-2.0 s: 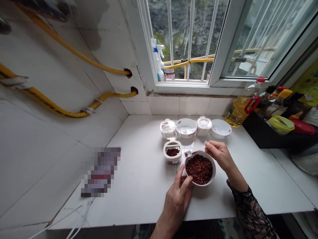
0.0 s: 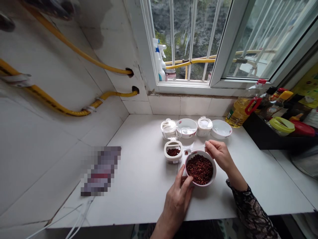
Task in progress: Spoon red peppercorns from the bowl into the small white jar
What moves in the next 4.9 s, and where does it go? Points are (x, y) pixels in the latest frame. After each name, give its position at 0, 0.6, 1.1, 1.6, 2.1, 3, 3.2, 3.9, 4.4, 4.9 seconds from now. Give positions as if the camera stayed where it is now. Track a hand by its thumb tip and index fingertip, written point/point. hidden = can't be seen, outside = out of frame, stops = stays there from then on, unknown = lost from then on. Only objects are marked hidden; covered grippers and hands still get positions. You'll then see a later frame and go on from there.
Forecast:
small white plastic spoon: (194, 149) (191, 146) (200, 155) (197, 160) (198, 159) (191, 145) (181, 152) (195, 161) (198, 159) (198, 159)
right hand: (204, 141)/(208, 154) (202, 144)/(201, 152) (207, 150)/(217, 159) (202, 152)/(211, 161) (205, 149)/(213, 159) (203, 140)/(205, 152) (190, 151)/(191, 158) (199, 152)/(207, 161) (205, 148)/(213, 158) (205, 148)/(213, 158)

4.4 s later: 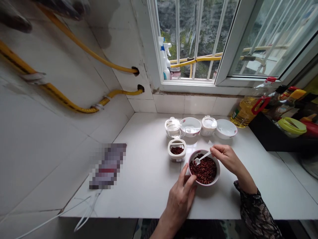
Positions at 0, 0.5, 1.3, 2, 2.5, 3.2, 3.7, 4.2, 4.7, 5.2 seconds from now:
small white plastic spoon: (202, 158) (201, 158) (196, 148) (200, 159) (201, 155) (187, 150) (199, 162) (202, 158) (201, 153) (186, 149)
right hand: (209, 148)/(217, 158) (209, 148)/(217, 158) (207, 146)/(208, 157) (207, 149)/(217, 159) (210, 147)/(216, 157) (195, 152)/(194, 158) (204, 152)/(212, 162) (209, 148)/(217, 158) (209, 144)/(213, 155) (195, 149)/(193, 155)

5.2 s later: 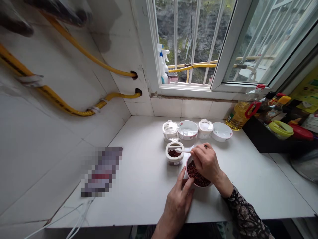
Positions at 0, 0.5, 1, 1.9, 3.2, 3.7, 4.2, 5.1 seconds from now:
small white plastic spoon: (184, 151) (196, 163) (199, 160) (189, 146) (200, 160) (199, 154) (184, 152) (199, 160)
right hand: (193, 151)/(191, 157) (200, 154)/(208, 164) (205, 150)/(213, 160) (200, 141)/(201, 152) (208, 150)/(213, 160) (207, 145)/(210, 156) (192, 154)/(190, 159) (207, 150)/(212, 160)

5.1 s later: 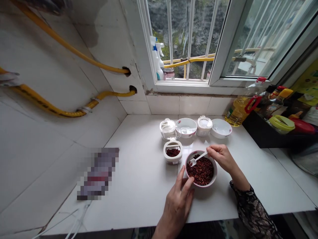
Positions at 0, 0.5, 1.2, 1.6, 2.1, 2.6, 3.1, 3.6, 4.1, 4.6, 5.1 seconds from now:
small white plastic spoon: (199, 158) (199, 157) (200, 153) (181, 147) (201, 152) (196, 163) (199, 159) (199, 158) (200, 157) (185, 141) (199, 151)
right hand: (206, 148)/(212, 158) (207, 147)/(212, 157) (207, 144)/(213, 154) (189, 144)/(192, 154) (210, 143)/(217, 154) (202, 151)/(213, 160) (205, 148)/(213, 158) (206, 148)/(213, 157) (206, 147)/(212, 157) (194, 138)/(197, 149) (209, 143)/(215, 154)

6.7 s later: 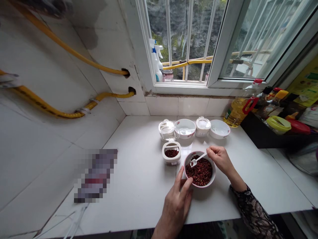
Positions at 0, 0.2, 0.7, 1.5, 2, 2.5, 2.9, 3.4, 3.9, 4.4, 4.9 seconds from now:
small white plastic spoon: (199, 159) (200, 159) (200, 158) (190, 148) (197, 158) (195, 161) (199, 159) (194, 147) (178, 152) (195, 157) (195, 161)
right hand: (206, 148)/(214, 158) (207, 148)/(213, 158) (207, 148)/(213, 158) (200, 142)/(205, 154) (205, 148)/(215, 158) (201, 151)/(212, 162) (205, 148)/(214, 159) (201, 139)/(206, 151) (184, 148)/(188, 156) (198, 147)/(208, 157) (198, 147)/(207, 156)

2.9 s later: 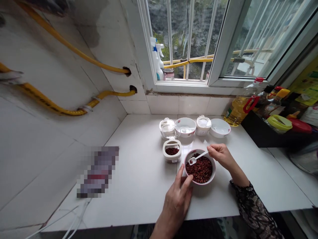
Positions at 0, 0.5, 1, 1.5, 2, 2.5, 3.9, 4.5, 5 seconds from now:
small white plastic spoon: (199, 157) (194, 145) (178, 149) (196, 155) (195, 159) (196, 156) (198, 148) (195, 160) (196, 156)
right hand: (205, 146)/(214, 157) (202, 137)/(206, 149) (184, 145)/(188, 154) (199, 145)/(208, 155) (199, 145)/(207, 154) (201, 143)/(209, 152) (207, 138)/(210, 148) (197, 148)/(205, 157) (201, 144)/(207, 153)

